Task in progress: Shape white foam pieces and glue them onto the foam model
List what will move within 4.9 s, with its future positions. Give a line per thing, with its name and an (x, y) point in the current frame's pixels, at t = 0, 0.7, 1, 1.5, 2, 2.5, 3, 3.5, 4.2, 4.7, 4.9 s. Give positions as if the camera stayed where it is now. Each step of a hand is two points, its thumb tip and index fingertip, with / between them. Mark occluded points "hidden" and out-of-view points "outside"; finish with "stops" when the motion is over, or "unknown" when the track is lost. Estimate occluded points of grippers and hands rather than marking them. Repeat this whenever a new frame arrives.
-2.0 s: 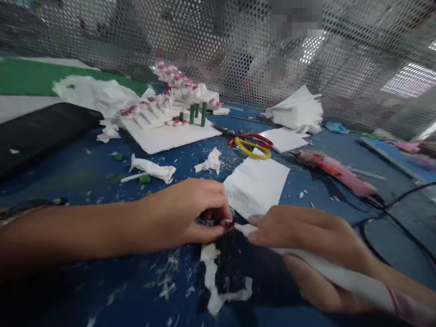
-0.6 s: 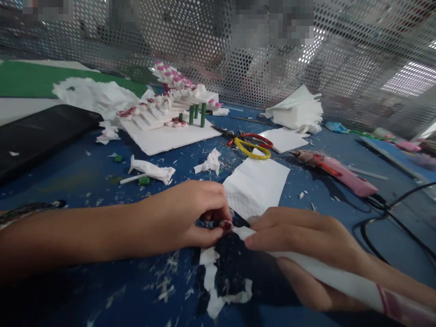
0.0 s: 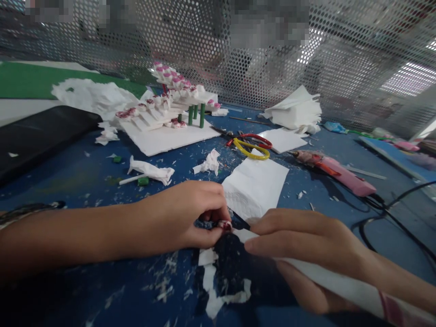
white marker with dark red tip: (328, 279) (328, 284) (332, 277) (325, 275) (323, 281) (323, 277) (323, 274) (331, 268) (334, 272) stops
right hand: (274, 256)/(245, 255) (277, 255)/(248, 256) (281, 256)/(251, 255) (280, 253)/(248, 255) (274, 254)/(243, 253) (279, 256)/(243, 254) (275, 254)/(243, 256) (278, 255)/(246, 254) (283, 256)/(250, 255) (286, 255)/(251, 255) (289, 257)/(253, 256)

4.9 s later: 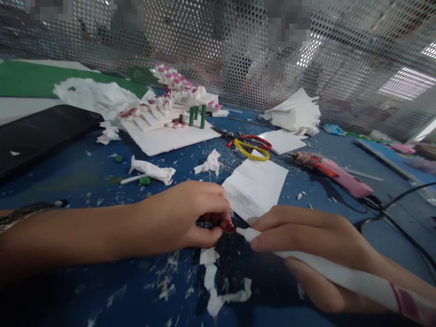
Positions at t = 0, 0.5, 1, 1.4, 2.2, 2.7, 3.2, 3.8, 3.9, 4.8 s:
white marker with dark red tip: (334, 272) (329, 285) (291, 254) (290, 256) (320, 276) (326, 277) (329, 277) (370, 231) (372, 222) (265, 211)
small red-edged white foam flower: (229, 227) (228, 227) (228, 227) (229, 228) (227, 226) (228, 226) (228, 226) (229, 224) (230, 224) (231, 213)
left hand: (217, 226)/(226, 233) (217, 227)/(225, 234) (216, 228)/(224, 232) (214, 229)/(220, 233) (218, 226)/(228, 231) (219, 227)/(227, 231) (218, 228)/(227, 231) (217, 233)/(231, 219) (217, 236)/(238, 218) (229, 228)/(242, 214)
right hand: (289, 255)/(254, 254) (287, 260)/(258, 251) (266, 247)/(242, 253) (264, 253)/(238, 260) (275, 267)/(244, 254) (276, 257)/(248, 255) (282, 260)/(250, 258) (315, 213)/(284, 209) (311, 201)/(283, 194) (274, 167)/(251, 152)

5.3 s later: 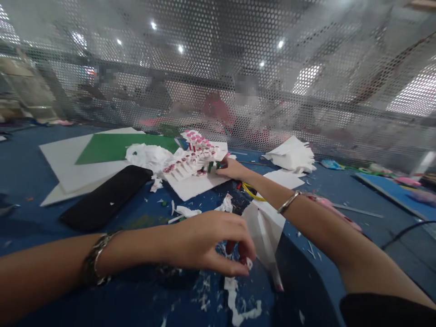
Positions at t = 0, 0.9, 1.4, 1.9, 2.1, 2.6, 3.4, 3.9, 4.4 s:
small red-edged white foam flower: (249, 263) (207, 170) (187, 201) (187, 204) stops
white foam staircase model with green pillars: (194, 169) (191, 194) (198, 193) stops
pink hot glue gun: (332, 210) (332, 210) (323, 205) (309, 189) (304, 182) (258, 176) (233, 171) stops
left hand: (247, 279)/(250, 268) (206, 173)/(208, 168) (190, 201)/(189, 201) (190, 204)/(189, 205) (190, 204)/(189, 204) (189, 206)/(189, 205) stops
right hand: (216, 172)/(214, 166) (212, 212)/(210, 211) (323, 213)/(326, 217) unknown

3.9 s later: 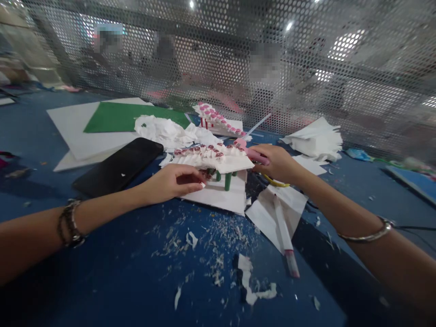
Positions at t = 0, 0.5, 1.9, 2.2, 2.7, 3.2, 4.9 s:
small red-edged white foam flower: (203, 185) (203, 185) (204, 184) (210, 186) (263, 212) (299, 201) hidden
white foam staircase model with green pillars: (211, 173) (211, 173) (211, 173) (211, 173) (211, 173) (209, 170) (244, 251)
pink hot glue gun: (249, 153) (249, 151) (296, 161) (300, 170) (302, 174) stops
left hand: (205, 186)/(204, 186) (204, 187)/(204, 186) (206, 186)/(205, 185) (213, 190)/(213, 182) (259, 221)/(262, 187) (212, 178)/(224, 143) (278, 260)/(278, 217)
right hand: (246, 166)/(246, 160) (251, 161)/(248, 161) (293, 170)/(299, 173) (301, 178)/(299, 171) (267, 224)/(247, 219) (307, 208)/(294, 202) (289, 262)/(279, 264)

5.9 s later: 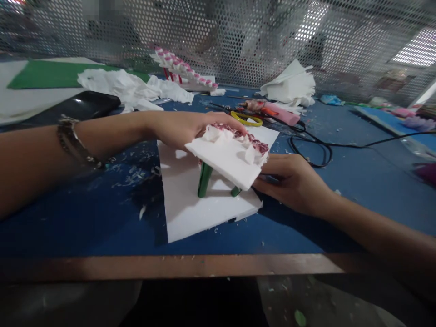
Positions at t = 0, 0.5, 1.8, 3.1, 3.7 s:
right hand: (249, 179)/(241, 188) (252, 182)/(242, 195) (246, 187)/(220, 183) (245, 186)/(228, 197) (243, 184)/(233, 191)

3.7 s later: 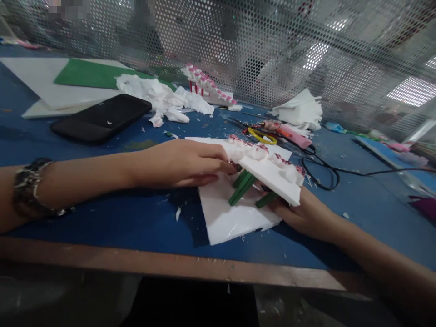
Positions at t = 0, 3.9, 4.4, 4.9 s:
left hand: (214, 177)/(229, 177) (214, 193)/(225, 182) stops
right hand: (268, 199)/(258, 204) (261, 201)/(246, 174) (259, 199)/(251, 164) (261, 203)/(252, 169)

